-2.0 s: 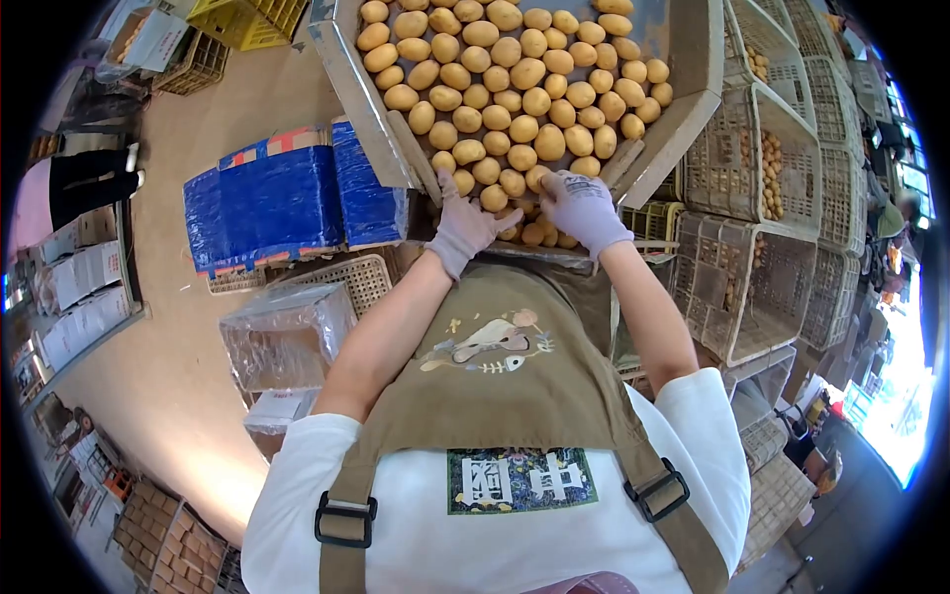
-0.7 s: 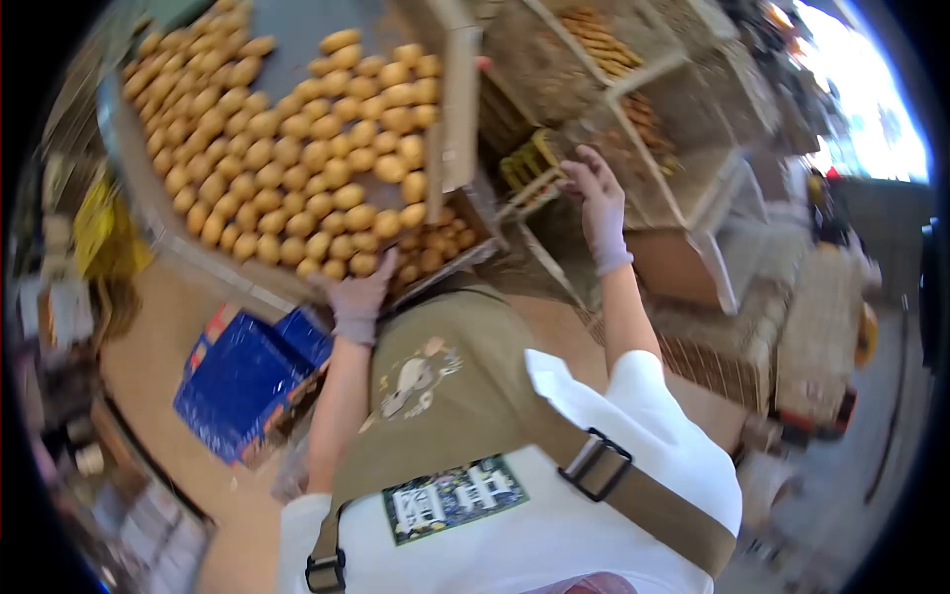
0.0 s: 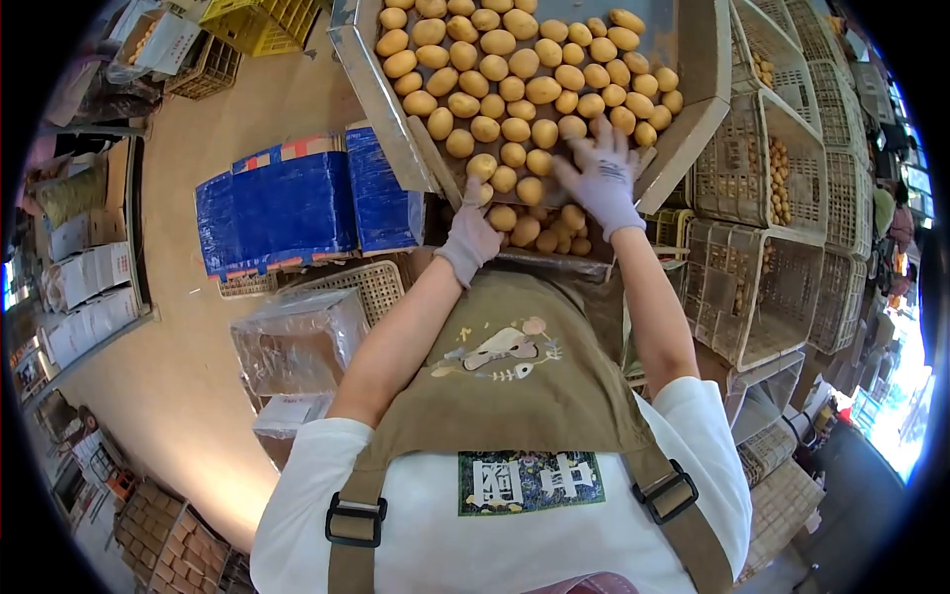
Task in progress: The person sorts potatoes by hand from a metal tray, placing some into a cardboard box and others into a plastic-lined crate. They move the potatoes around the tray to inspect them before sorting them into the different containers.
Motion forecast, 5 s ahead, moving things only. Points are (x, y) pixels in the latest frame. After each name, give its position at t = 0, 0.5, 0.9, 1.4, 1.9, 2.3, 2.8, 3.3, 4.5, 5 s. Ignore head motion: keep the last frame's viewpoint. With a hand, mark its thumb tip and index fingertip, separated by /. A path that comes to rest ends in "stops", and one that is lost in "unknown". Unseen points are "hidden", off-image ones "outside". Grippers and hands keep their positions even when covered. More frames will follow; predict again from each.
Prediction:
yellow potato: hidden hidden hidden hidden hidden (640, 98) (632, 91) (675, 282) hidden hidden
left hand: (474, 177)/(500, 179) (468, 168)/(503, 170) (482, 180)/(506, 178) (465, 167)/(505, 168) (467, 167)/(514, 172) (463, 168)/(510, 169) (471, 163)/(517, 162) (474, 165)/(513, 161) (457, 166)/(503, 163) (459, 168)/(511, 166)
right hand: (558, 169)/(565, 136) (577, 185)/(567, 142) (546, 193)/(545, 157) (568, 101)/(567, 76) (621, 66)/(616, 42) (705, 91)/(710, 71) (642, 92)/(632, 74) (676, 262)/(676, 244) (546, 203)/(539, 170) (571, 127)/(568, 112)

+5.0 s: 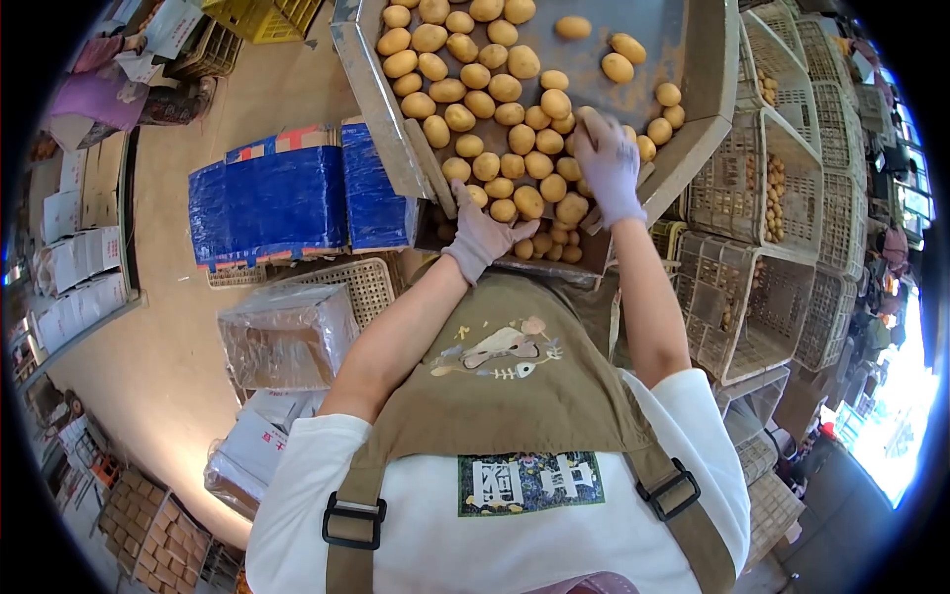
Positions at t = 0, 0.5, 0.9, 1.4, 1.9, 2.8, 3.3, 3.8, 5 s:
small yellow potato: hidden hidden hidden (649, 91) (813, 170) hidden hidden hidden hidden
right hand: (570, 140)/(568, 124) (531, 97)/(546, 67) (700, 146)/(711, 134) (645, 106)/(644, 86) (741, 157)/(758, 142) (591, 196)/(594, 161) (531, 195)/(534, 157) (543, 204)/(545, 160) (505, 155)/(496, 135)

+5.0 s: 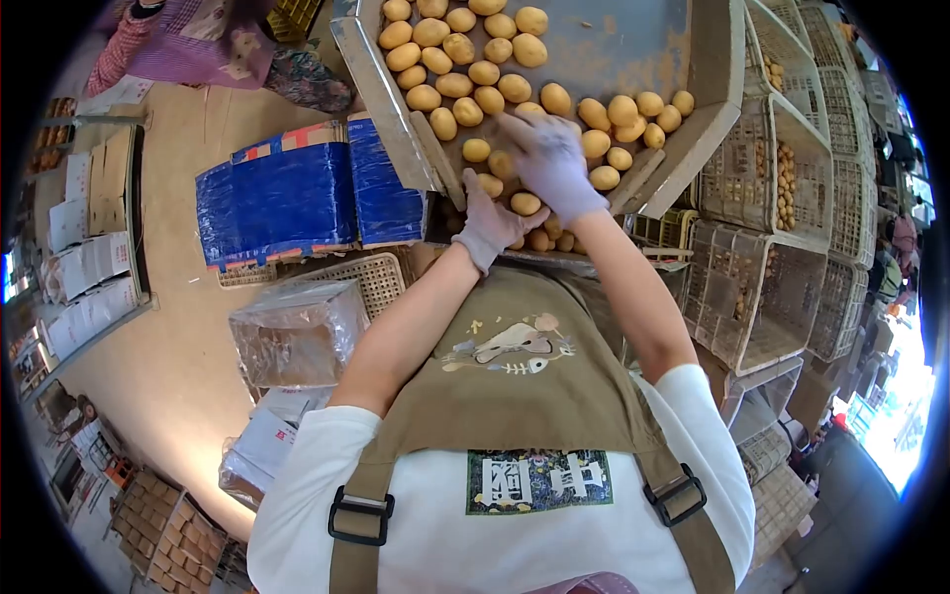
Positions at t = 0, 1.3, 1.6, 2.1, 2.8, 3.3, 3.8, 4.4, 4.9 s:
yellow potato: hidden (566, 177) (599, 167) hidden hidden hidden hidden hidden hidden
large oval potato: hidden hidden hidden (588, 159) (582, 86) (621, 111) hidden hidden hidden
elongated potato: hidden hidden hidden (562, 208) (562, 208) (562, 208) (562, 208) (561, 219) (859, 256)
left hand: (466, 167)/(516, 168) (470, 164)/(519, 157) (476, 163)/(522, 157) (498, 169)/(524, 167) (456, 156)/(519, 158) (457, 155)/(519, 158) (458, 152)/(516, 160) (460, 156)/(514, 169) (486, 161)/(541, 164)
right hand: (513, 145)/(504, 125) (572, 161)/(559, 151) (600, 167)/(597, 140) (575, 192)/(573, 159) (603, 82)/(561, 82) (615, 126)/(642, 80) (784, 116)/(794, 104) (574, 205)/(566, 217) (822, 276)/(846, 260)

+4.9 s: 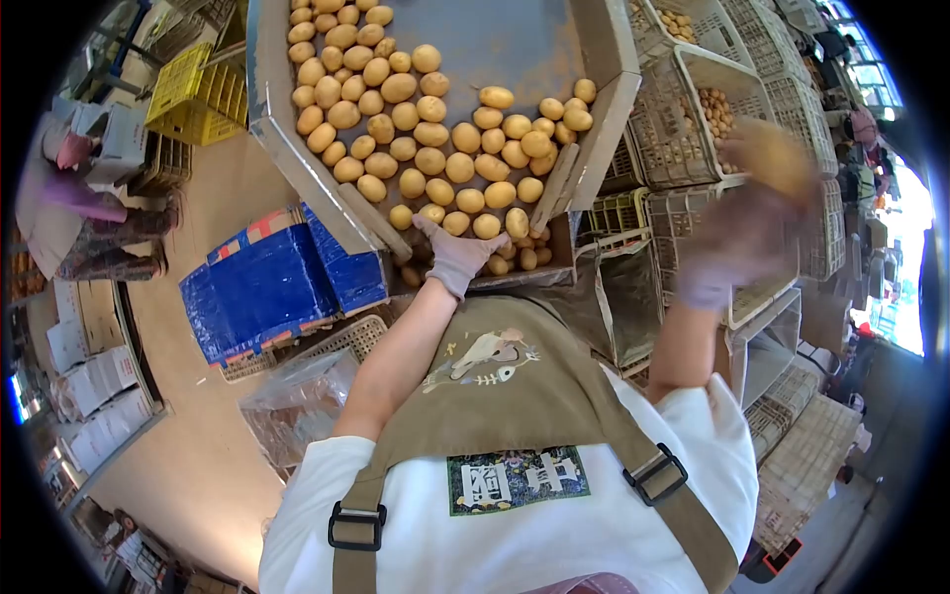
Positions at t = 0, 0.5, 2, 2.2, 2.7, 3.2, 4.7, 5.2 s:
round yellow potato: hidden hidden (535, 240) (550, 231) (541, 229) (555, 197) hidden hidden

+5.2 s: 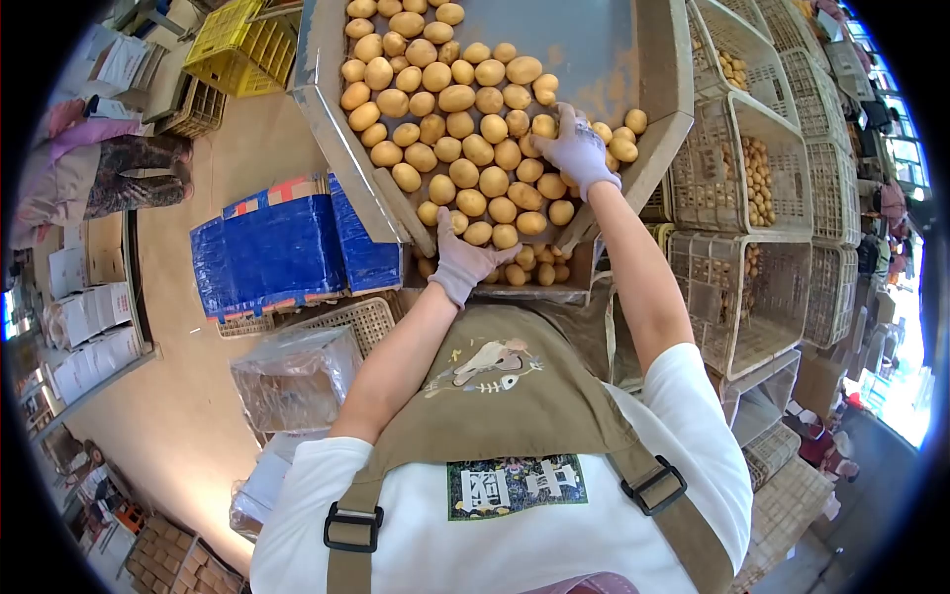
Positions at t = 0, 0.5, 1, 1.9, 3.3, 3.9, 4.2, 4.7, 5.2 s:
small yellow potato: hidden (518, 120) (658, 284) hidden hidden hidden hidden hidden hidden
pair of large potatoes: hidden hidden hidden hidden (560, 202) (891, 271) hidden hidden hidden
left hand: (440, 206)/(486, 206) (443, 205)/(488, 200) (444, 203)/(488, 196) (456, 205)/(488, 196) (443, 207)/(491, 203) (445, 204)/(498, 192) (447, 202)/(500, 190) (447, 241)/(480, 235) (383, 368)/(386, 355)
right hand: (534, 140)/(552, 111) (518, 130)/(527, 110) (660, 280)/(671, 261) (576, 217)/(572, 193) (562, 208)/(553, 175) (851, 159)/(909, 188) unknown

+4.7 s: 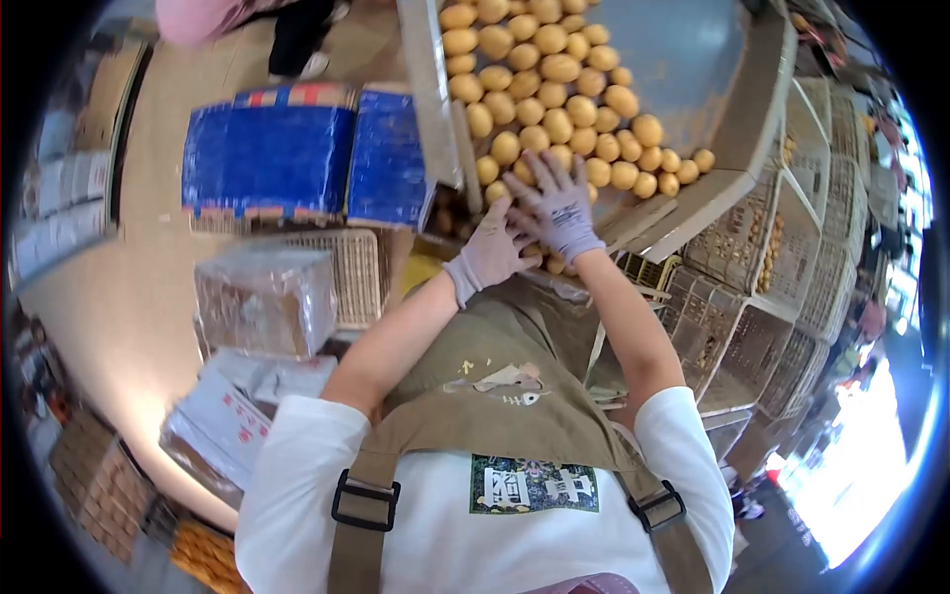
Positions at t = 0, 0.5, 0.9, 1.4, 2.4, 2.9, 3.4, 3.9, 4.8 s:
plastic-lined cardboard box of potatoes: (512, 245) (512, 245) (512, 245) (512, 245) (504, 229) (493, 223) (405, 202) (301, 193) (303, 194)
left hand: (494, 201)/(526, 206) (372, 311)/(376, 298) (395, 332)/(392, 315) (433, 279)/(429, 258) (427, 227)/(406, 211) (420, 212)/(410, 211) (312, 210)/(301, 218) (204, 231)/(201, 233) (317, 296)/(309, 297)
right hand: (514, 210)/(510, 176) (506, 210)/(500, 182) (505, 210)/(498, 185) (520, 192)/(507, 173) (519, 195)/(514, 173) (517, 192)/(514, 166) (518, 193)/(514, 161) (512, 192)/(511, 160) (510, 194)/(503, 162)

